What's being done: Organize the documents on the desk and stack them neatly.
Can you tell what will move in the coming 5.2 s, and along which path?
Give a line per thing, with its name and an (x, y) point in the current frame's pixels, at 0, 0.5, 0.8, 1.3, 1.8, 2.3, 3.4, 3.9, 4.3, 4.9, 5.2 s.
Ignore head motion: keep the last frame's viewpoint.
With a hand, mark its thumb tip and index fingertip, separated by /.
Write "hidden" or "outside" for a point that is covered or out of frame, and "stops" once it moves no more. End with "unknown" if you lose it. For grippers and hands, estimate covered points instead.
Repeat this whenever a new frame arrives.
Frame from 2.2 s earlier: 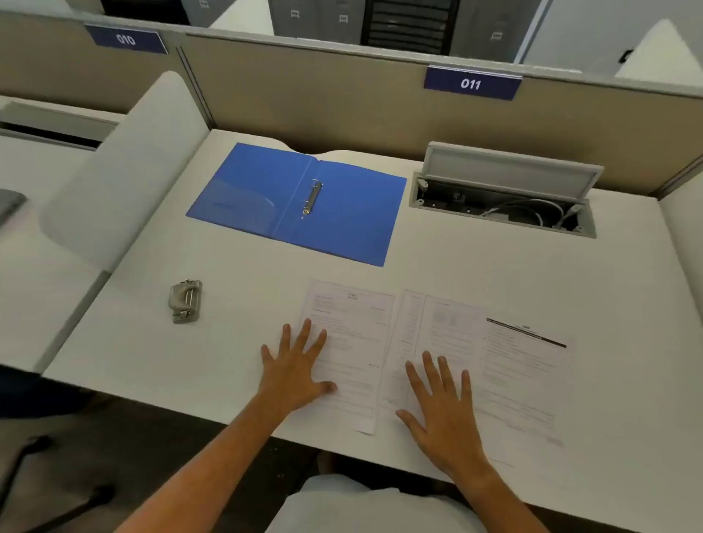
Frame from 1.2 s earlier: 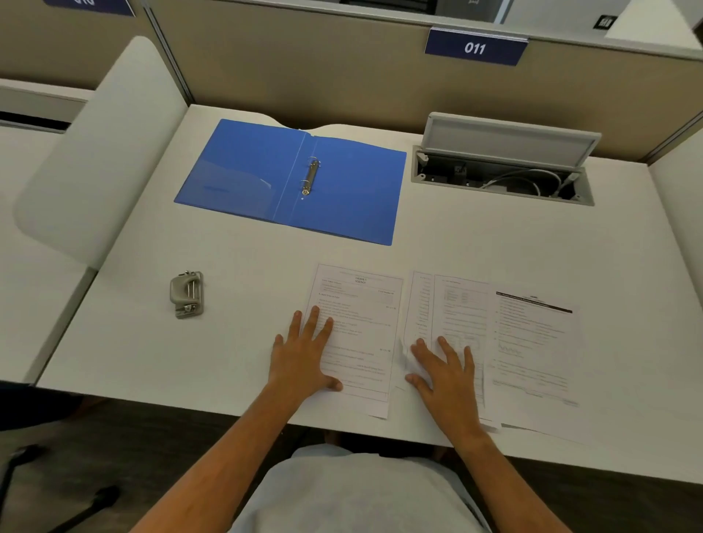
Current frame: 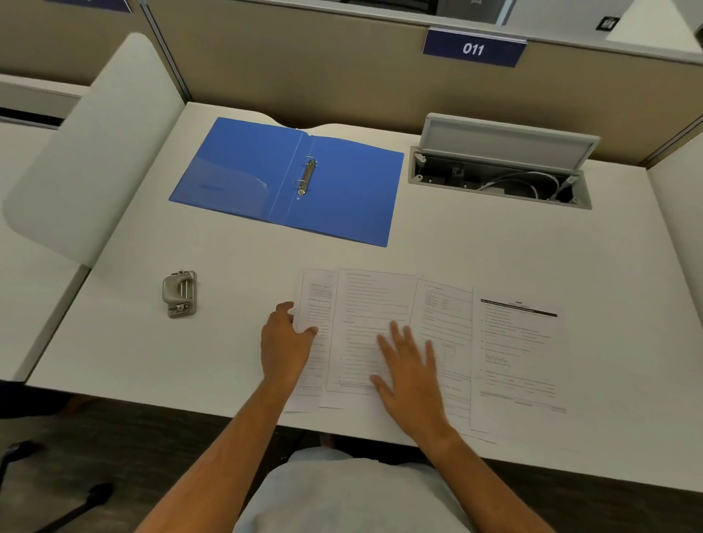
stack of printed paper sheets: (417, 349) (430, 352) (420, 350) (389, 344) (399, 343) (409, 348) (405, 348) (406, 349) (409, 346) (396, 353) (397, 356)
left hand: (317, 324)/(292, 304) (354, 348)/(319, 306) (347, 346)/(318, 308) (341, 344)/(312, 304) (352, 343)/(323, 301) (366, 350)/(340, 306) (356, 329)/(344, 318) (374, 337)/(359, 323) (391, 331)/(374, 328) (369, 346)/(352, 328) (372, 346)/(367, 331)
right hand: (373, 374)/(384, 335) (400, 403)/(414, 361) (378, 389)/(386, 353) (438, 372)/(468, 342) (461, 375)/(474, 360) (442, 359)/(447, 365) (467, 356)/(472, 350) (459, 360)/(455, 360) (452, 357)/(450, 361) (437, 370)/(442, 360) (453, 386)/(448, 365)

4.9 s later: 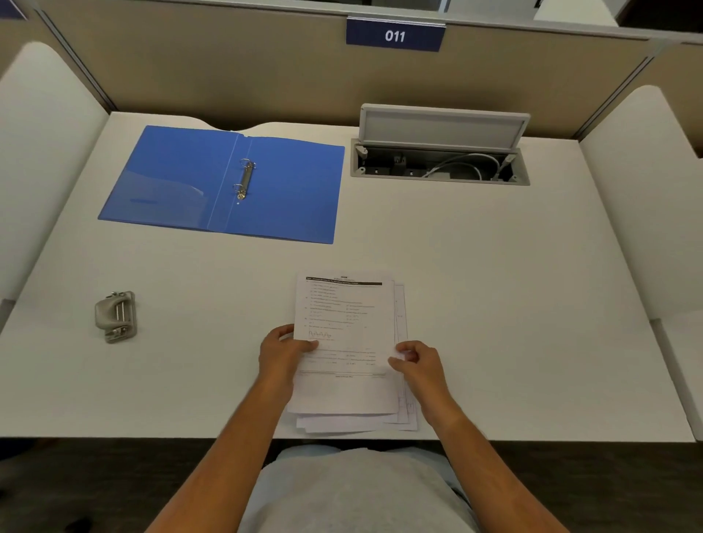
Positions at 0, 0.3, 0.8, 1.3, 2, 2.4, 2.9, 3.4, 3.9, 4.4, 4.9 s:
stack of printed paper sheets: (348, 349) (350, 352) (354, 351) (377, 307) (384, 319) (382, 305) (380, 308) (379, 310) (376, 305) (359, 306) (367, 314)
left hand: (319, 346)/(302, 329) (321, 345)/(316, 331) (328, 346)/(321, 329) (340, 317)/(341, 298) (344, 326)/(352, 317) (337, 313)/(351, 291) (338, 317)/(343, 293) (338, 323)/(340, 304) (333, 316)/(336, 334) (331, 305)/(328, 296) (337, 309)/(333, 299)
right hand: (389, 361)/(394, 350) (407, 375)/(400, 354) (413, 367)/(406, 351) (409, 327)/(423, 293) (413, 331)/(409, 319) (405, 318)/(405, 308) (398, 324)/(402, 305) (396, 328)/(400, 309) (393, 328)/(394, 332) (407, 312)/(401, 303) (415, 299)/(405, 295)

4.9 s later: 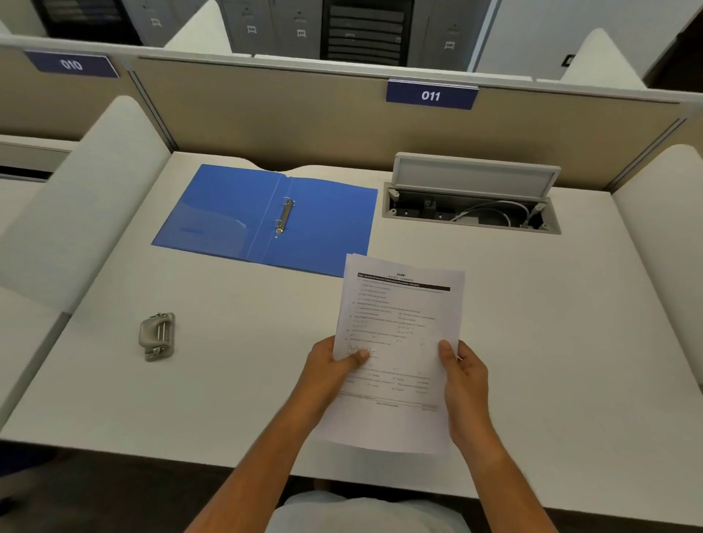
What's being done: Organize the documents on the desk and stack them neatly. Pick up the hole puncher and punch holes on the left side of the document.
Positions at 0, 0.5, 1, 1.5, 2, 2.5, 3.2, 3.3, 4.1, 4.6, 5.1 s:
stack of printed paper sheets: (395, 354) (384, 355) (375, 355) (375, 350) (390, 340) (446, 343) (476, 361) (472, 360) (447, 350) (444, 350) (437, 350)
gray metal hole puncher: (157, 335) (157, 335) (157, 335) (160, 334) (247, 328) (361, 322) (391, 335) (388, 335) (375, 337) (373, 341) (369, 335)
left hand: (367, 346)/(363, 336) (325, 331)/(332, 329) (191, 320)/(176, 318) (157, 322)/(155, 333) (247, 315)/(235, 309) (364, 310)/(355, 293) (402, 329)/(387, 304) (400, 329)/(384, 302) (386, 329)/(375, 308) (382, 328)/(372, 316) (378, 323)/(367, 308)
right hand: (444, 342)/(434, 337) (434, 343)/(427, 332) (417, 335)/(408, 334) (416, 334)/(410, 330) (436, 326)/(427, 321) (504, 330)/(491, 325) (539, 353)/(524, 348) (536, 351)/(520, 347) (509, 336)/(492, 334) (506, 336)/(490, 337) (498, 333)/(482, 331)

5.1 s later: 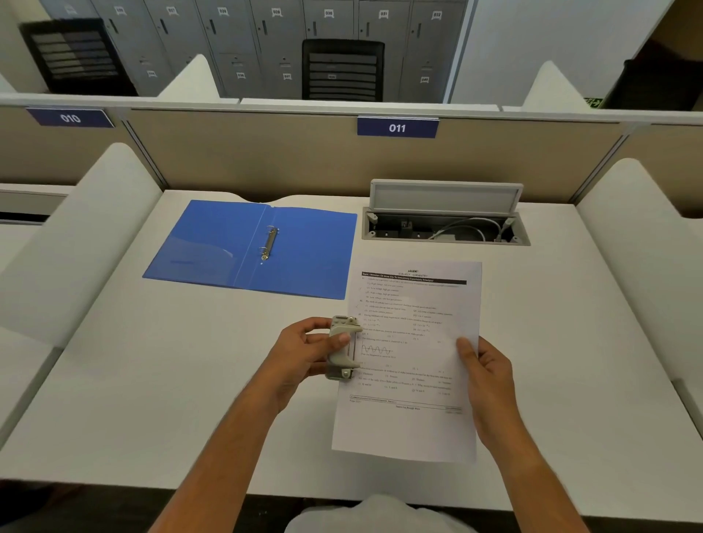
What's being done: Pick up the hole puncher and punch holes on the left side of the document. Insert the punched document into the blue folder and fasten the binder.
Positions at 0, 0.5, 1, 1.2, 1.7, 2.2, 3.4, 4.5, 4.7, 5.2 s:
stack of printed paper sheets: (409, 358) (409, 358) (407, 355) (405, 355) (405, 355) (403, 353) (415, 351) (347, 332) stops
gray metal hole puncher: (343, 347) (349, 347) (343, 345) (341, 345) (340, 345) (338, 345) (283, 357) (176, 363) (177, 364) hidden
left hand: (348, 334)/(340, 322) (353, 334)/(348, 323) (346, 334)/(342, 323) (344, 334)/(341, 323) (342, 333)/(339, 324) (341, 331)/(335, 325) (289, 342)/(284, 340) (187, 353)/(177, 354) (180, 355)/(175, 357) (253, 249)/(248, 241)
right hand: (462, 338)/(448, 338) (458, 337)/(443, 335) (460, 336)/(446, 345) (458, 335)/(444, 343) (459, 335)/(445, 338) (457, 334)/(442, 338) (467, 334)/(454, 332) (385, 318)/(378, 315) (376, 318)/(370, 314) (383, 316)/(380, 310)

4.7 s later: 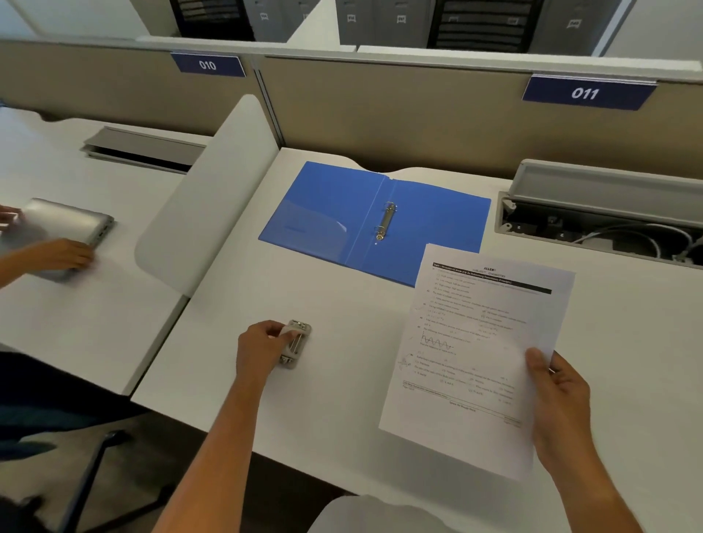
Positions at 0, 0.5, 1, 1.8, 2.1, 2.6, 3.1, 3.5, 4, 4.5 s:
stack of printed paper sheets: (477, 356) (480, 355) (523, 360) (602, 430) (634, 461) (621, 457) (619, 453) (606, 434) (593, 425) (592, 418)
blue ring binder folder: (375, 225) (375, 225) (389, 245) (487, 371) (506, 401) (500, 403) stops
left hand: (294, 333)/(288, 333) (375, 230)/(369, 219) (399, 251)/(401, 257) (503, 388)/(496, 395) (523, 416)/(522, 414) (516, 428)/(508, 424) (519, 425)/(512, 417) (490, 416)/(490, 401) (464, 422)/(464, 416) (522, 418)/(516, 401)
right hand: (534, 352)/(523, 343) (541, 350)/(537, 340) (581, 378)/(577, 368) (685, 437)/(678, 425) outside/(696, 460) outside/(687, 447) outside/(684, 442) (685, 433)/(664, 420) (667, 417)/(643, 416) (666, 409)/(646, 417)

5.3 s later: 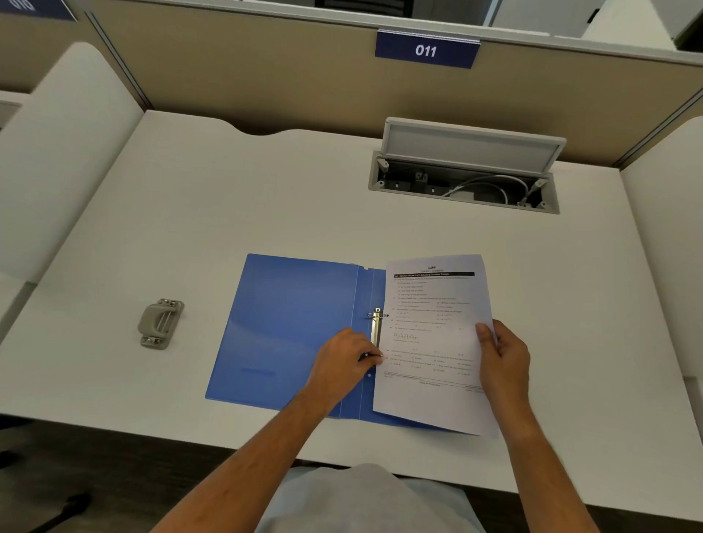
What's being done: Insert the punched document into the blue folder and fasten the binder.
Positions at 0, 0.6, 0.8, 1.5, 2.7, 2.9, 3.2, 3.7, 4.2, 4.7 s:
stack of printed paper sheets: (436, 341) (430, 349) (430, 350) (430, 349) (426, 348) (426, 345) (426, 345) (428, 345) (380, 340) (374, 339)
left hand: (379, 352)/(377, 345) (385, 353)/(379, 348) (386, 353)/(370, 350) (388, 351)/(368, 357) (458, 431)/(456, 394) (447, 420)/(450, 397) (441, 415)/(442, 386) (422, 407)/(434, 388) (298, 381)/(288, 378) (276, 384)/(261, 394)
right hand: (484, 324)/(473, 331) (472, 334)/(468, 350) (470, 335)/(469, 347) (468, 339)/(468, 342) (485, 355)/(483, 353) (490, 371)/(485, 368) (492, 378)/(488, 374) (497, 381)/(490, 381) (492, 382)/(484, 383) (475, 374)/(482, 371)

